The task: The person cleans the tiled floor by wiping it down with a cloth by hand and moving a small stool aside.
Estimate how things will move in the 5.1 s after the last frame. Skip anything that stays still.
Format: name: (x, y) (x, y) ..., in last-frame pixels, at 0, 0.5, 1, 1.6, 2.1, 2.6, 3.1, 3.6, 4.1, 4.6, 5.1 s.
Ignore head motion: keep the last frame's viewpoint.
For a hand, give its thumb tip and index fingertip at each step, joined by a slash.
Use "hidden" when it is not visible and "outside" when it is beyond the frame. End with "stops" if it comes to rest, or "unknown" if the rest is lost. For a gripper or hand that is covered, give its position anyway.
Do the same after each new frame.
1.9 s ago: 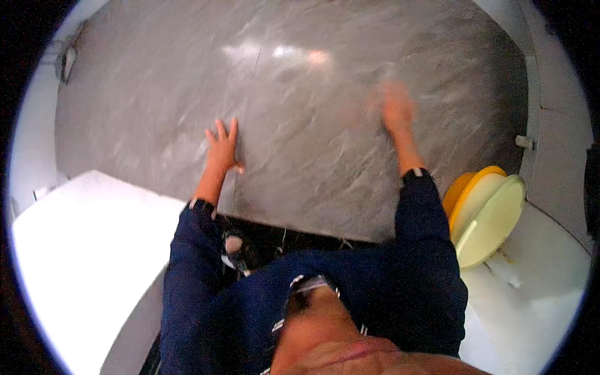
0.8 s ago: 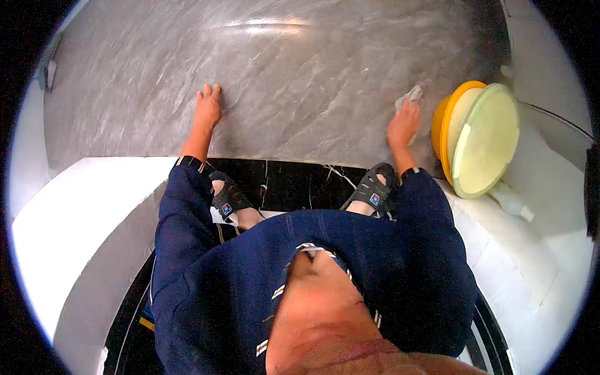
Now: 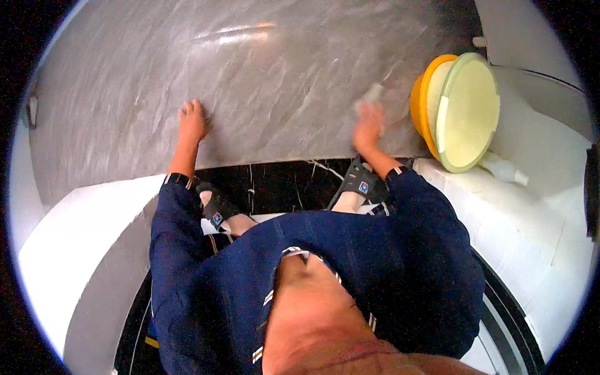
small grey cleaning cloth: (371, 99) (291, 68) (142, 129) (144, 150) (164, 99) (321, 72) (242, 107) (255, 119) (273, 126) (298, 118) (274, 138)
left hand: (202, 121)/(195, 101) (268, 82)/(262, 74) (146, 124)/(137, 125) (155, 151)/(147, 151) (175, 98)/(169, 96) (324, 86)/(327, 74) (245, 124)/(249, 117) (252, 140)/(257, 126) (265, 141)/(275, 132) (289, 132)/(299, 123) (285, 159)/(296, 150)
right hand: (365, 118)/(364, 105) (292, 87)/(296, 60) (310, 136)/(310, 127) (332, 90)/(334, 81) (355, 95)/(355, 92) (362, 98)/(365, 96) (363, 93)/(364, 90) (346, 75)/(340, 69) (326, 72)/(324, 62) (321, 81)/(318, 81) (303, 128)/(298, 124)

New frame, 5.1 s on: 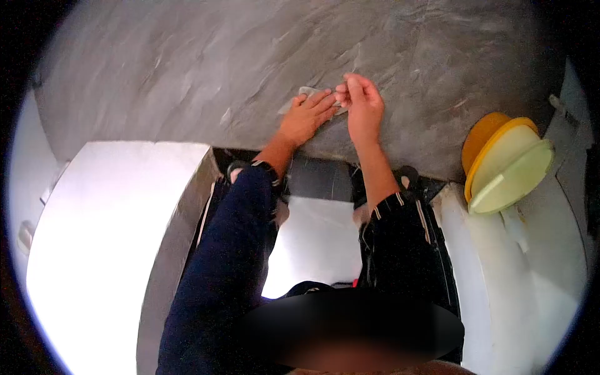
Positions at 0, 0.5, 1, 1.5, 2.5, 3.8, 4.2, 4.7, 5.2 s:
small grey cleaning cloth: (312, 98) (265, 291) outside hidden hidden (98, 373) hidden hidden outside
left hand: (325, 119)/(336, 109) (250, 313)/(260, 302) outside unknown
right hand: (353, 79)/(347, 77) (424, 313)/(419, 310) outside unknown

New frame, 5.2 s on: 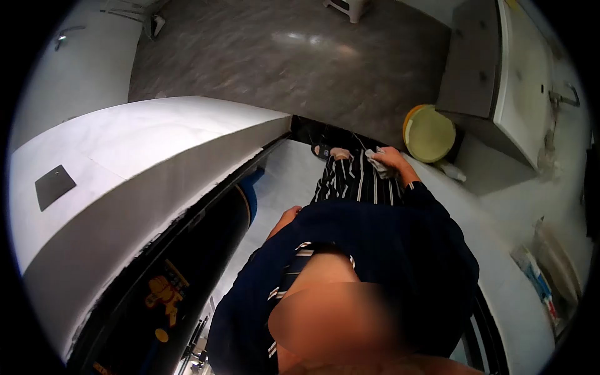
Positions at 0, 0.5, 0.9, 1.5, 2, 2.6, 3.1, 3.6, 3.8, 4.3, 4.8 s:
small grey cleaning cloth: (380, 164) (365, 219) (362, 252) (355, 173) (395, 128) (328, 118) (309, 98) (379, 131) (385, 140) (317, 154) (385, 143)
left hand: (303, 213)/(300, 206) (322, 235)/(319, 233) (300, 253)/(297, 252) (300, 217)/(299, 216) (301, 156)/(295, 148) (303, 162)/(296, 154) (306, 163)/(299, 155) (301, 156)/(296, 148) (295, 154)/(291, 146) (293, 150)/(288, 142) (305, 170)/(303, 163)
right hand: (369, 157)/(376, 159) (369, 229)/(370, 217) (362, 259)/(359, 252) (351, 171)/(356, 169) (390, 128)/(399, 128) (332, 116)/(329, 113) (318, 101)/(309, 96) (381, 139)/(381, 132) (383, 147)/(387, 142) (322, 158)/(318, 154) (382, 149)/(384, 143)

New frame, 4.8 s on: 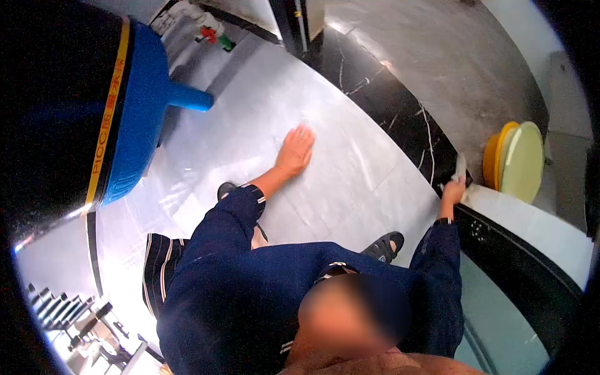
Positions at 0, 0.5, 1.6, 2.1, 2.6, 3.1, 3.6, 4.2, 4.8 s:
small grey cleaning cloth: (459, 170) (335, 156) (249, 84) (250, 36) (306, 47) (359, 161) (372, 169) (424, 244) (444, 156)
left hand: (310, 151)/(313, 135) (337, 149)/(332, 138) (249, 89)/(244, 79) (257, 39)/(255, 32) (302, 61)/(310, 55) (345, 169)/(363, 168) (364, 170)/(381, 159) (308, 123)/(339, 105) (296, 152)/(329, 133)
right hand: (451, 177)/(456, 170) (339, 158)/(346, 142) (388, 169)/(398, 154) (382, 174)/(393, 160) (386, 153)/(397, 139) (342, 187)/(347, 180) (388, 165)/(388, 162) (422, 234)/(430, 236) (440, 160)/(444, 154)

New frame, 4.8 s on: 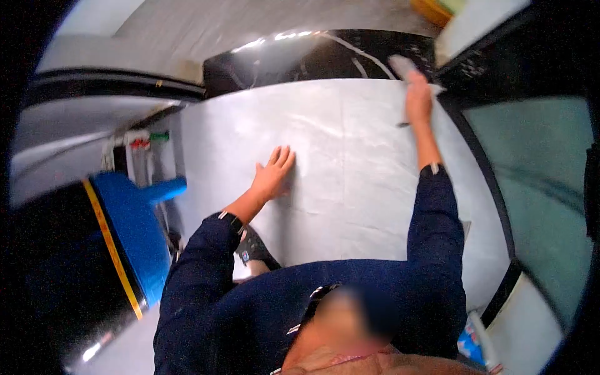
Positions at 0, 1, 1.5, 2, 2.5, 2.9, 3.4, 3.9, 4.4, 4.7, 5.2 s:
small grey cleaning cloth: (410, 77) (390, 152) (279, 175) (436, 142) (291, 220) (291, 210) (164, 170) (318, 213) (254, 126) (253, 203) (238, 172)
left hand: (283, 190)/(292, 154) (290, 179)/(295, 148) (307, 225)/(308, 223) (270, 239)/(267, 240) (274, 212)/(276, 203) (293, 204)/(285, 189) (173, 164)/(166, 159) (316, 215)/(323, 211) (263, 137)/(266, 131) (254, 210)/(253, 205) (245, 177)/(243, 166)
right hand: (409, 84)/(408, 74) (396, 146)/(387, 137) (277, 180)/(271, 177) (439, 140)/(439, 128) (302, 208)/(295, 198) (298, 205)/(294, 194) (371, 150)/(377, 131) (390, 178)/(394, 155) (406, 192)/(409, 170) (408, 186)/(411, 164) (409, 187)/(412, 165)

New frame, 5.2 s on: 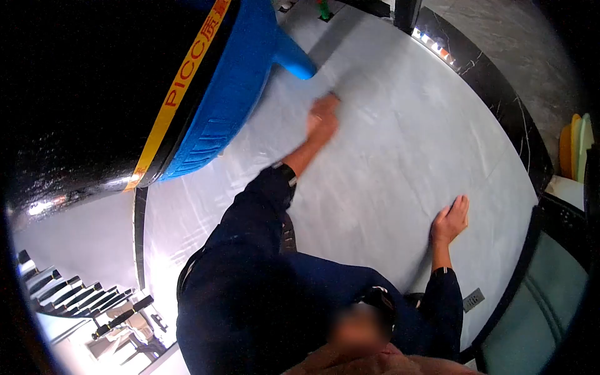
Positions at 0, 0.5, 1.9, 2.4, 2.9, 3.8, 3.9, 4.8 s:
small grey cleaning cloth: (327, 103) (394, 195) (391, 102) (372, 248) (352, 260) (352, 201) (363, 187) (345, 215)
left hand: (330, 111)/(336, 102) (374, 192)/(391, 192) (370, 90)/(380, 79) (356, 248)/(365, 251) (344, 254)/(354, 252) (338, 176)/(339, 176) (340, 159)/(345, 162) (335, 206)/(355, 197)
right hand: (449, 208)/(462, 196) (440, 174)/(452, 164) (425, 216)/(434, 198) (429, 217)/(438, 199) (425, 222)/(441, 208) (374, 208)/(370, 206) (399, 214)/(393, 212) (378, 210)/(367, 204)

